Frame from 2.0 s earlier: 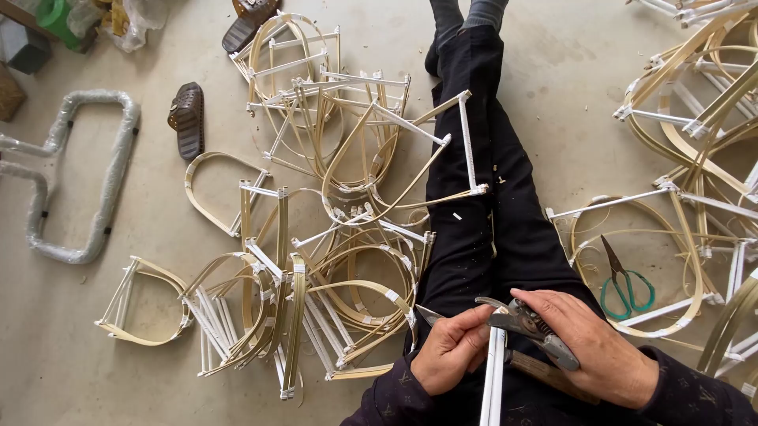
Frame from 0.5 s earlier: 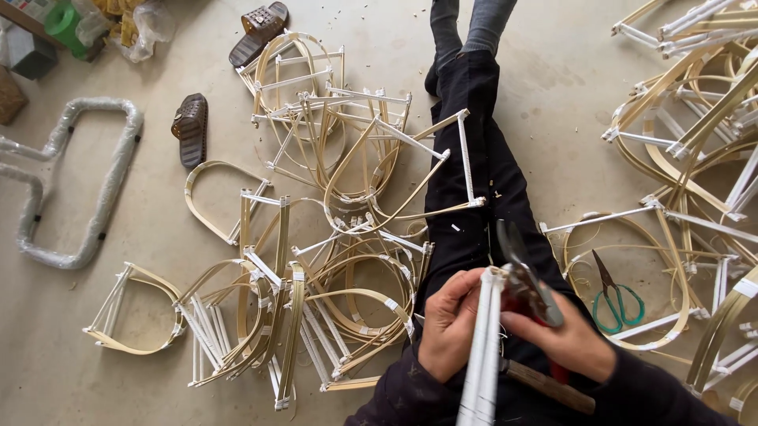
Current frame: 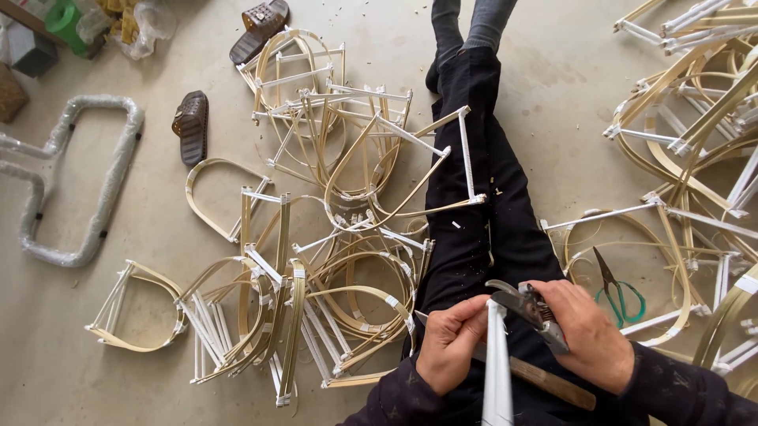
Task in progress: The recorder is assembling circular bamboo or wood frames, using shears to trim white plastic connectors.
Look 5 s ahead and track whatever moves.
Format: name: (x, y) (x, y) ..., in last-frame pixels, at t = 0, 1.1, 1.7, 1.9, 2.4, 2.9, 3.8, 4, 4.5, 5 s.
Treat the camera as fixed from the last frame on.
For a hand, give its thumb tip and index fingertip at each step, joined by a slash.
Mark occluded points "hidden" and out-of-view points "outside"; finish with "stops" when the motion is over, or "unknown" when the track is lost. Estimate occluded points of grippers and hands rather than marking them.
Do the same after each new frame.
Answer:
red-handled pruning shears: (533, 311) (517, 302) (496, 259) stops
wooden-handled knife: (514, 364) (514, 364) (514, 364) (514, 364) (514, 364) (514, 364) (558, 337) (561, 324) (540, 375) (552, 373)
U-shaped bamboo frame with white crossbars: (497, 369) (457, 378) (467, 280) (484, 292) (516, 292) (441, 260) (565, 334) (574, 334) (584, 330) (586, 348)
left hand: (489, 315)/(503, 304) (462, 327)/(480, 319) (392, 288)/(383, 243) (451, 334)/(456, 279) (483, 310)/(494, 295) (421, 287)/(417, 263) (462, 335)/(472, 306) (461, 335)/(470, 307) (474, 349)/(490, 324) (465, 367)/(485, 343)
right hand: (536, 309)/(534, 276) (512, 313)/(515, 299) (530, 285)/(514, 256) (525, 286)/(506, 268) (524, 285)/(504, 266) (595, 261)/(580, 242) (545, 318)/(526, 289) (548, 308)/(531, 272) (515, 343)/(490, 294) (522, 337)/(502, 312)

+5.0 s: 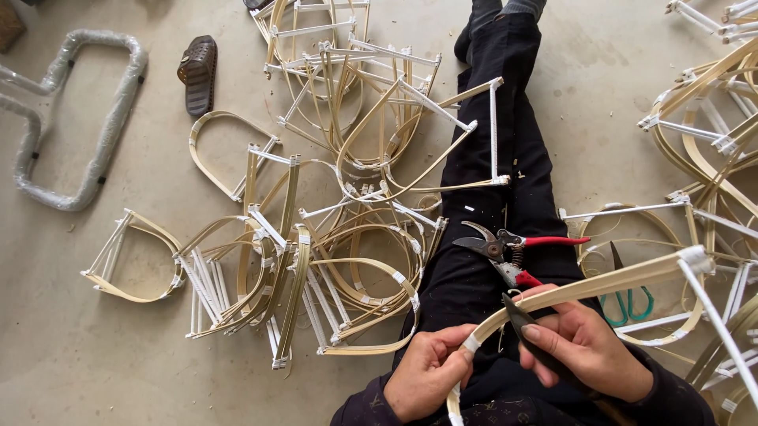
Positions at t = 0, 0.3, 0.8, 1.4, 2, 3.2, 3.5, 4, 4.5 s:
wooden-handled knife: (563, 369) (607, 346) (540, 395) (616, 360) (561, 388) (531, 404) (544, 390) (541, 392) (550, 386)
U-shaped bamboo frame with white crossbars: (598, 349) (565, 350) (599, 332) (572, 351) (590, 344) (583, 328) (577, 328) (582, 329) (575, 328)
left hand: (471, 354)/(493, 333) (442, 366)/(462, 344) (475, 356)/(493, 333) (454, 376)/(476, 359) (474, 367)/(493, 346) (469, 360)/(487, 332) (463, 361)/(484, 335) stops
right hand: (532, 331)/(513, 304) (580, 301)/(563, 272) (516, 365)/(493, 308) (602, 306)/(584, 270) (533, 347)/(511, 305) (520, 376)/(498, 318) (533, 353)/(513, 300) (522, 361)/(496, 318) (543, 349)/(524, 300)

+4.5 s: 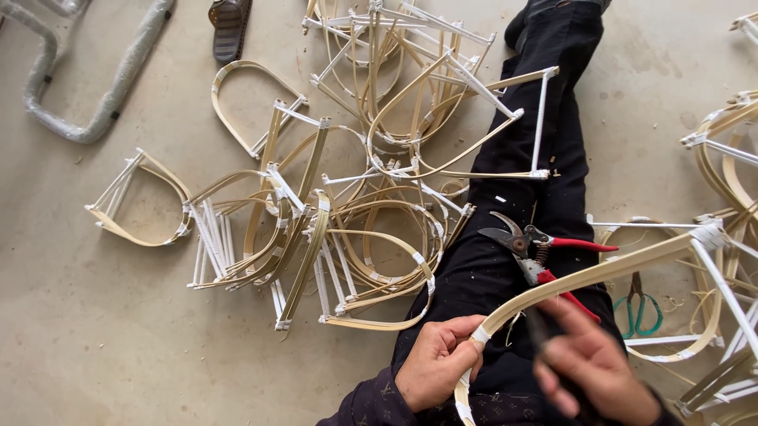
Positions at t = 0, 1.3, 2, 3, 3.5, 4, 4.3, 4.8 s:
wooden-handled knife: (567, 383) (541, 398) (598, 380) (585, 390) (538, 381) (627, 323) (665, 326) (542, 394)
U-shaped bamboo frame with white crossbars: (604, 331) (593, 359) (565, 374) (572, 371) (461, 153) (549, 309) (572, 307) (584, 310)
left hand: (481, 343)/(502, 325) (492, 365)/(513, 349) (479, 381)/(489, 350) (472, 383)/(489, 364) (449, 249)/(439, 238) (484, 284)/(515, 302) (483, 312)/(502, 304) (506, 296)/(530, 293)
right hand: (560, 347)/(545, 297) (520, 362)/(496, 325) (578, 329)/(555, 309) (555, 352)/(538, 323) (517, 350)/(484, 316) (603, 247)/(583, 230) (652, 254)/(679, 199) (517, 350)/(498, 317)

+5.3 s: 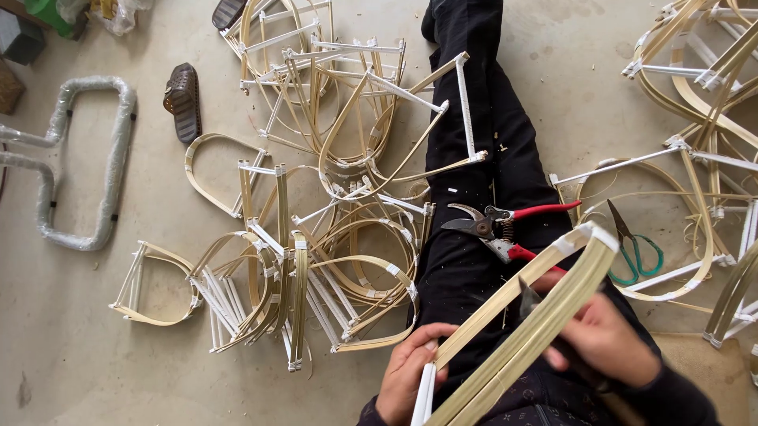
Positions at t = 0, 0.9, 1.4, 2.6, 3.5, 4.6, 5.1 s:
wooden-handled knife: (586, 372) (562, 384) (534, 392) (547, 398) (537, 404) (583, 348) (567, 362)
U-shaped bamboo frame with white crossbars: (515, 331) (590, 339) (596, 327) (591, 343) (583, 338) (543, 345) (491, 335)
left hand: (433, 344)/(455, 330) (436, 336)/(456, 327) (451, 332)/(470, 324) (448, 346)/(470, 343) (445, 341)/(466, 338) (416, 364)/(435, 359) (451, 350)/(477, 340)
right hand: (535, 319)/(516, 293) (523, 338)/(505, 314) (509, 361)/(491, 328) (521, 363)/(500, 336) (509, 361)/(488, 333) (547, 306)/(531, 291) (511, 307)/(493, 294)

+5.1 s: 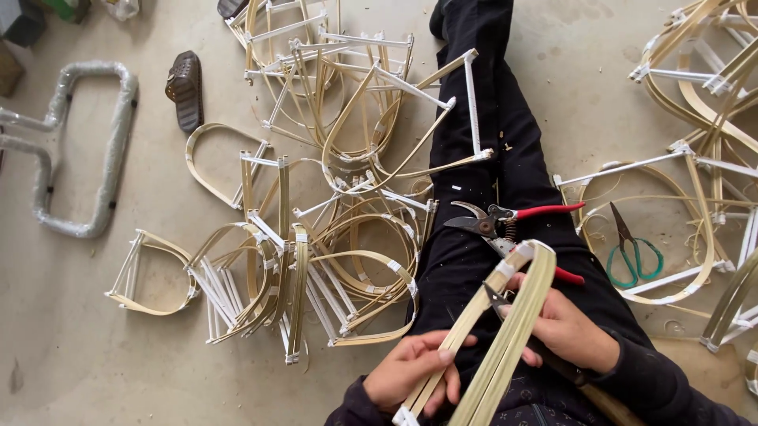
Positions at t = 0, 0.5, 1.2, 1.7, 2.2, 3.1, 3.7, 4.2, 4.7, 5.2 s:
wooden-handled knife: (563, 367) (548, 379) (548, 381) (535, 349) (554, 293) (560, 326) (564, 325) (525, 336) (487, 346) (487, 346)
U-shaped bamboo frame with white crossbars: (488, 337) (493, 337) (486, 351) (446, 336) (403, 279) (431, 239) (449, 238) hidden hidden hidden
U-shaped bamboo frame with white crossbars: (379, 130) (379, 130) (379, 130) (379, 130) (379, 130) (379, 130) (379, 130) (379, 130) (380, 140) (363, 156)
left hand: (447, 352)/(473, 342) (451, 360)/(472, 352) (430, 388)/(450, 380) (436, 380)/(448, 357) (446, 327)/(476, 311) (378, 304)/(471, 296) (362, 311)/(420, 266) (365, 224)/(365, 203) (415, 150)/(412, 142) (320, 192)/(282, 160)
right hand: (509, 311)/(491, 296) (497, 333)/(478, 322) (504, 335)/(486, 305) (495, 343)/(496, 289) (500, 272)/(484, 238) (505, 258)/(473, 263) (525, 257)/(505, 272) (710, 242)/(680, 226) (491, 339)/(473, 292) (510, 264)/(509, 200)

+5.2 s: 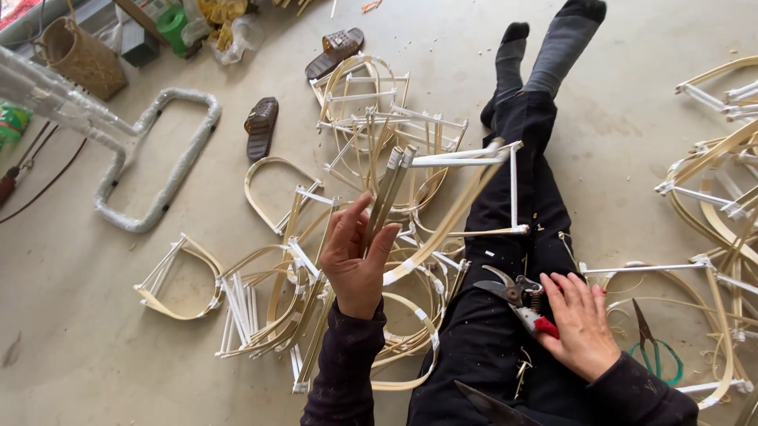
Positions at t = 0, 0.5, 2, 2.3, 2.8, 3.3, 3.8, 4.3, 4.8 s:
red-handled pruning shears: (528, 299) (570, 312) (530, 302) (530, 302) (532, 308) (550, 369) (565, 364) (551, 361) (552, 367)
U-shaped bamboo frame with white crossbars: (426, 207) (379, 317) outside outside (494, 417) (503, 406) (505, 402) (489, 400) (510, 414)
left hand: (393, 228)/(370, 197) (410, 262)/(425, 255) (536, 424)/(540, 424) outside (492, 378)/(506, 354) (494, 358)/(505, 346) (495, 358)/(507, 345) (494, 356)/(507, 343) (505, 368)/(521, 352)
right hand: (538, 334)/(544, 272) (566, 342)/(566, 300) outside outside (540, 342)/(536, 277) (552, 389)/(545, 368) (552, 394)/(544, 376) (565, 379)/(547, 325) (554, 379)/(540, 333)

